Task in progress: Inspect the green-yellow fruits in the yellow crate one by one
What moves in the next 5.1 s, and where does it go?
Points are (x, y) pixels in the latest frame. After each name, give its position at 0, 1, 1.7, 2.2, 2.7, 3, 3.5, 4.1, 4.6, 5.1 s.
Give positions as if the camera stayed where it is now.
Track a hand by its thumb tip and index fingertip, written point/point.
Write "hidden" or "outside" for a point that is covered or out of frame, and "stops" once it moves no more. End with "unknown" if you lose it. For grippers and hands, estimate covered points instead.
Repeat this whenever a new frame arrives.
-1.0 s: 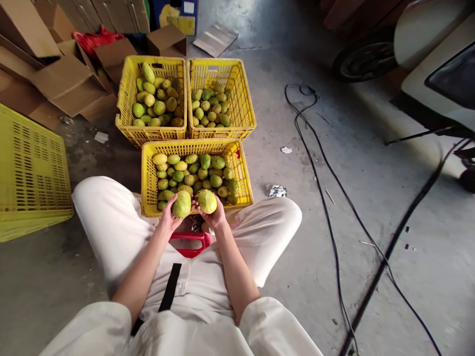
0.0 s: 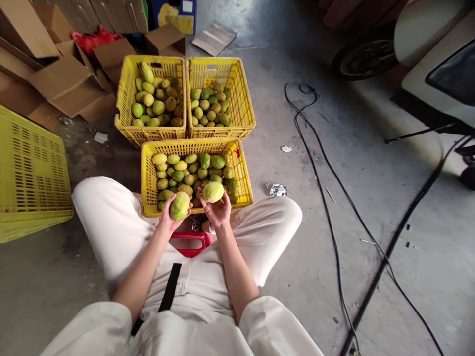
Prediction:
green-yellow lemon: (213, 192) (214, 196) (211, 198) (211, 198) (204, 203) (206, 199) stops
right hand: (223, 188)/(213, 183) (220, 189)/(213, 185) (216, 190)/(211, 188) (216, 189)/(209, 188) (207, 192)/(203, 191) (214, 191)/(205, 190) stops

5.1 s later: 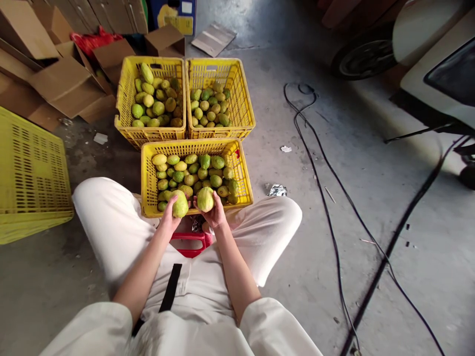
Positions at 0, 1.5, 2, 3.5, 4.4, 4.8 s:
left hand: (177, 195)/(178, 191) (177, 194)/(184, 193) (177, 194)/(183, 192) (187, 198)/(184, 195) (180, 194)/(180, 192) (182, 195)/(182, 193)

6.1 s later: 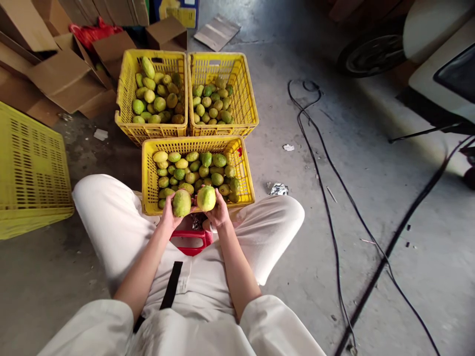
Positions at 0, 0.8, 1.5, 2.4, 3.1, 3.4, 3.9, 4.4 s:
green-yellow lemon: (181, 203) (182, 201) (182, 206) (180, 201) (172, 170) (168, 155) hidden hidden

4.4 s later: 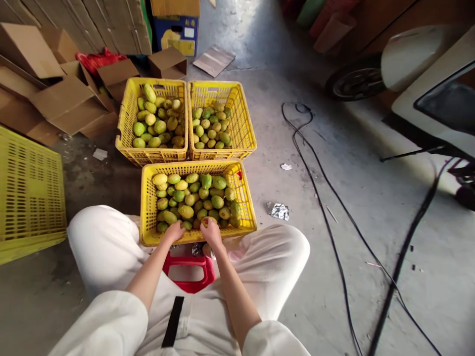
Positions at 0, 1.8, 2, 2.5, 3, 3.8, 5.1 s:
large wrinkled yellow lemon: (186, 212) (180, 202) (181, 200) (178, 204) (175, 202) (172, 193) (172, 195)
green lemon with pale patch: hidden (207, 207) (210, 201) (209, 198) (213, 193) (211, 190) (218, 188)
left hand: (188, 228)/(185, 225) (187, 198)/(180, 195) (186, 194)/(183, 193) (178, 188)/(180, 195) (167, 191)/(177, 193) (168, 183)/(175, 176) (171, 183)/(177, 183)
right hand: (201, 223)/(201, 220) (211, 198)/(210, 201) (211, 192)/(211, 193) (211, 186)/(210, 192) (215, 184)/(213, 182) (220, 183)/(212, 180) (226, 177)/(216, 177)

